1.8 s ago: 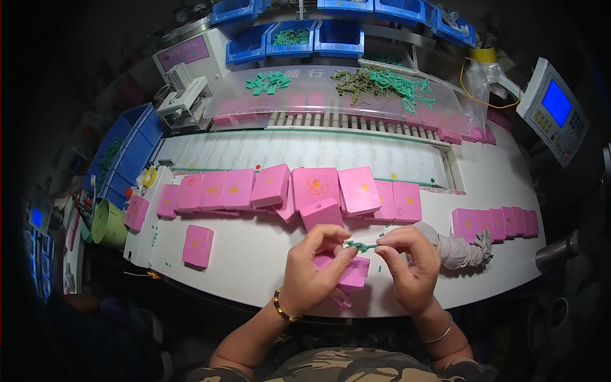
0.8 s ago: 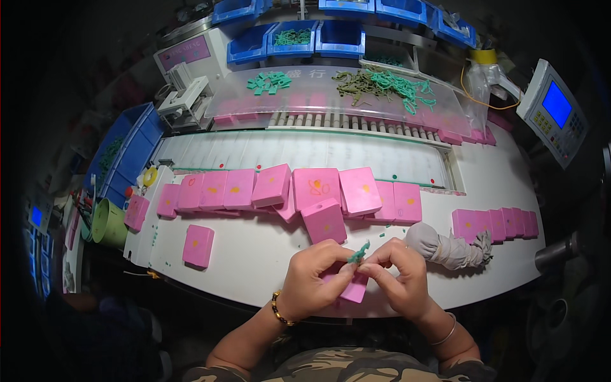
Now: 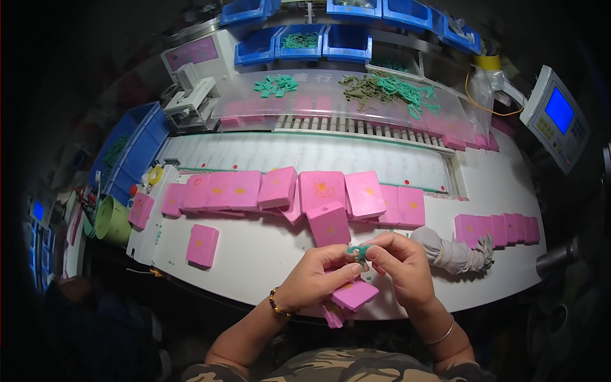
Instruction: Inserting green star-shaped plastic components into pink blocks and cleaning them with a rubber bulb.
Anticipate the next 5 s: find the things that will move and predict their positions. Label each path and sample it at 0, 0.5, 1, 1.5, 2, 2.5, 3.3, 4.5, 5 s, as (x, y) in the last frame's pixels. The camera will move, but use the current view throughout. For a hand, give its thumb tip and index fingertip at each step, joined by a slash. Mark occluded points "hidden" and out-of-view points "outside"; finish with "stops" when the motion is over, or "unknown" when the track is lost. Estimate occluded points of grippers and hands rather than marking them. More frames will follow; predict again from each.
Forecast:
pink rubber mold block: (349, 298) (143, 143) (324, 286) (368, 250) (354, 265) (357, 286) (336, 259) (336, 241) (232, 140)
pink rubber mold block: (328, 224) (328, 224) (328, 224) (328, 224) (328, 224) (328, 224) (328, 224) hidden (329, 244)
gray cloth powder bulb: (449, 253) (449, 253) (449, 253) (449, 253) (443, 253) (412, 258) (415, 272) (449, 263) (449, 263)
left hand: (359, 268)/(366, 263) (117, 127)/(132, 118) (343, 229)/(358, 230) (321, 204)/(367, 219) (333, 214)/(373, 229) (337, 225)/(364, 242) (309, 230)/(324, 208) (329, 276)/(331, 225) (239, 149)/(225, 140)
right hand: (369, 252)/(362, 248) (372, 252)/(362, 238) (339, 303)/(328, 281) (347, 306)/(333, 286) (433, 268)/(420, 239) (400, 277)/(383, 249) (402, 294)/(386, 267) (364, 266)/(368, 227) (343, 245)/(323, 220)

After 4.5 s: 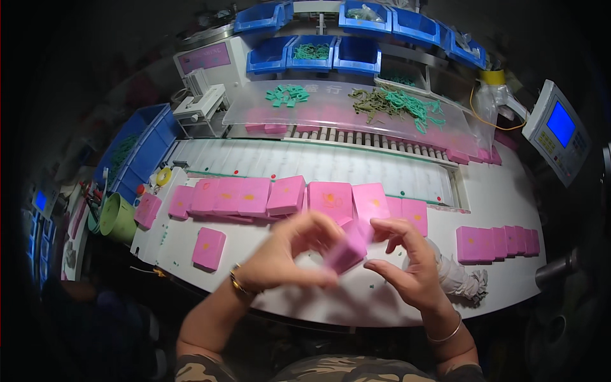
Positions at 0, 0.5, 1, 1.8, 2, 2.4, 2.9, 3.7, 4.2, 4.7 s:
pink rubber mold block: (347, 247) (239, 147) (206, 147) (206, 147) (206, 147) (206, 147) (206, 147) (206, 147) hidden hidden
pink rubber mold block: hidden (334, 252) (359, 268) (363, 258) (378, 261) (357, 288) (349, 285) (351, 297) (354, 283) (360, 282)
green star-shaped component: hidden hidden hidden (379, 250) (389, 245) (366, 265) (347, 273) (384, 249) (358, 261) (365, 264)
left hand: (334, 283)/(337, 234) (246, 156)/(231, 146) (360, 287)/(370, 235) (363, 296)/(350, 249) (371, 305)/(354, 252) (359, 258)/(373, 253) (332, 244)/(350, 257) (365, 260)/(366, 243) (361, 265)/(359, 259) (366, 269)/(364, 264)
right hand: (367, 274)/(372, 236) (346, 253)/(328, 229) (360, 293)/(370, 238) (388, 263)/(389, 226) (393, 259)/(391, 227) (353, 301)/(370, 235) (356, 278)/(362, 257) (393, 245)/(396, 242) (383, 259)/(378, 242) (378, 258)/(383, 253)

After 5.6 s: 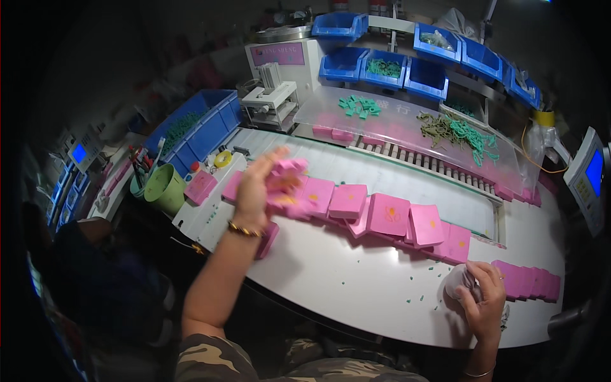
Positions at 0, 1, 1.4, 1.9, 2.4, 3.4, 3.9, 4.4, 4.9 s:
pink rubber mold block: (288, 188) (414, 284) (405, 249) (440, 267) (426, 259) (275, 138) stops
pink rubber mold block: (347, 202) (347, 202) (347, 202) (347, 202) (347, 202) (347, 198) (348, 211) (398, 300) (413, 273)
left hand: (274, 148)/(285, 152) (395, 251)/(407, 249) (380, 228)/(378, 225) (413, 283)/(416, 261) (380, 298)/(398, 252) (360, 213)/(340, 178) (358, 229)/(358, 192) (397, 328)/(427, 263) (409, 281)/(399, 229)
right hand: (461, 293)/(469, 267) (451, 301)/(441, 280) (454, 306)/(450, 281) (414, 289)/(424, 269) (418, 293)/(431, 253) (390, 309)/(393, 285) (391, 306)/(402, 275) (390, 322)/(411, 276) (401, 296)/(434, 256)

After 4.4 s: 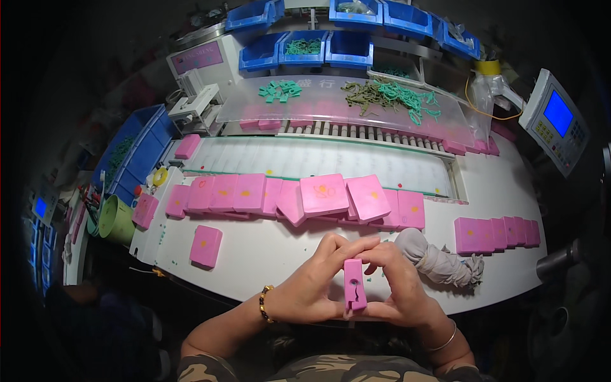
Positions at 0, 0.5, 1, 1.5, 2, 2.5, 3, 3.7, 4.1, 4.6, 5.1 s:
pink rubber mold block: (354, 284) (362, 252) (340, 259) (343, 268) (353, 291) (350, 276) (352, 291) (162, 151) (274, 224) (337, 270) (341, 274)
gray cloth powder bulb: (437, 261) (437, 261) (437, 261) (437, 261) (437, 261) (437, 261) (437, 261) (421, 260) (428, 264) (421, 256) (390, 272)
green star-shaped component: hidden hidden (333, 254) (341, 264) (370, 247) (353, 252) (357, 260) hidden hidden hidden hidden
left hand: (361, 313)/(374, 239) (354, 265)/(334, 210) (317, 218)/(339, 228) (324, 227)/(332, 237) (365, 252)/(365, 240) (355, 259)/(353, 251) (365, 269)/(360, 264) (146, 133)/(160, 129) (265, 193)/(279, 196) (327, 230)/(346, 234) (337, 230)/(345, 229)
right hand: (350, 308)/(358, 258) (354, 280)/(380, 231) (348, 288)/(354, 252) (353, 267)/(359, 259) (379, 249)/(383, 241) (379, 249)/(376, 236) (375, 257)/(379, 252) (407, 247)/(416, 246) (432, 296)/(433, 241) (430, 275)/(427, 248) (395, 287)/(381, 266)

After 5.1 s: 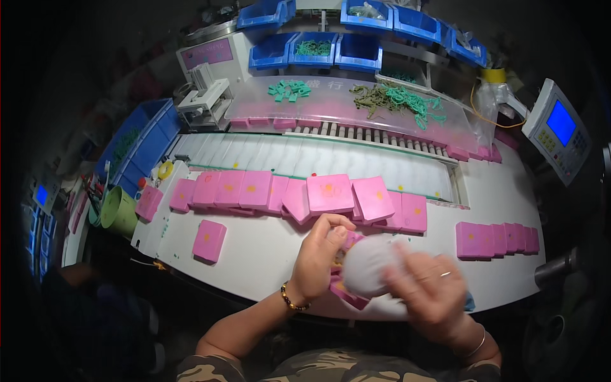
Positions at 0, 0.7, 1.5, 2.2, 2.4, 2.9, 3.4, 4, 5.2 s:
pink rubber mold block: (346, 269) (359, 246) (258, 145) (228, 141) stops
pink rubber mold block: (373, 199) (373, 199) (373, 199) (388, 204) (402, 219) (396, 236) (369, 263) (380, 247) (350, 267)
large pink mold with red markings: (330, 193) (330, 193) (330, 193) (330, 195) (325, 194) (314, 188) stops
gray cloth powder bulb: (391, 270) (454, 259) stops
green star-shaped component: hidden hidden hidden hidden hidden hidden hidden (383, 235) (344, 261)
left hand: (341, 229)/(349, 228) (347, 238)/(353, 228) (264, 159)/(252, 145) (346, 213)/(342, 173) (330, 217)/(332, 166) (349, 221)/(351, 176) (372, 297)/(385, 223) (377, 291)/(360, 243) (332, 224)/(342, 237)
right hand: (396, 285)/(383, 264) (390, 275)/(396, 235) (393, 230)/(397, 181) (385, 232)/(391, 173) (396, 245)/(409, 187) (386, 260)/(411, 200) (355, 294)/(377, 237) (391, 242)/(386, 219) (357, 270)/(361, 264)

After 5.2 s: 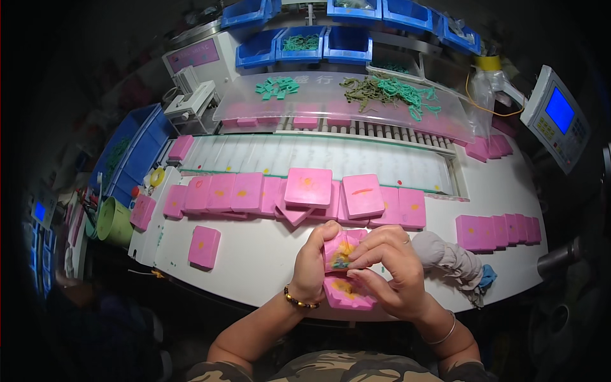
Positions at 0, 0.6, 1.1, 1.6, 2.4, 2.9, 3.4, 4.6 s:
pink rubber mold block: (347, 269) (350, 293) (351, 301) (355, 291) (175, 155) (319, 248) (352, 267) (362, 284)
gray cloth powder bulb: (450, 261) (450, 261) (450, 261) (450, 261) (433, 263) (428, 258) (402, 266) (453, 258)
green star-shaped component: (341, 263) (385, 234) (365, 251) (367, 260) hidden hidden hidden hidden
left hand: (327, 224)/(338, 238) (358, 248)/(371, 251) (365, 266)/(374, 266) (360, 272)/(363, 267) (152, 133)/(166, 130) (309, 207)/(328, 217) (342, 230)/(356, 229) (344, 309)/(364, 264)
right hand: (354, 273)/(358, 266) (389, 251)/(393, 248) (372, 276)/(380, 270) (369, 280)/(379, 273) (411, 253)/(423, 253) (435, 267)/(423, 236) (393, 275)/(374, 250) (383, 286)/(379, 257)

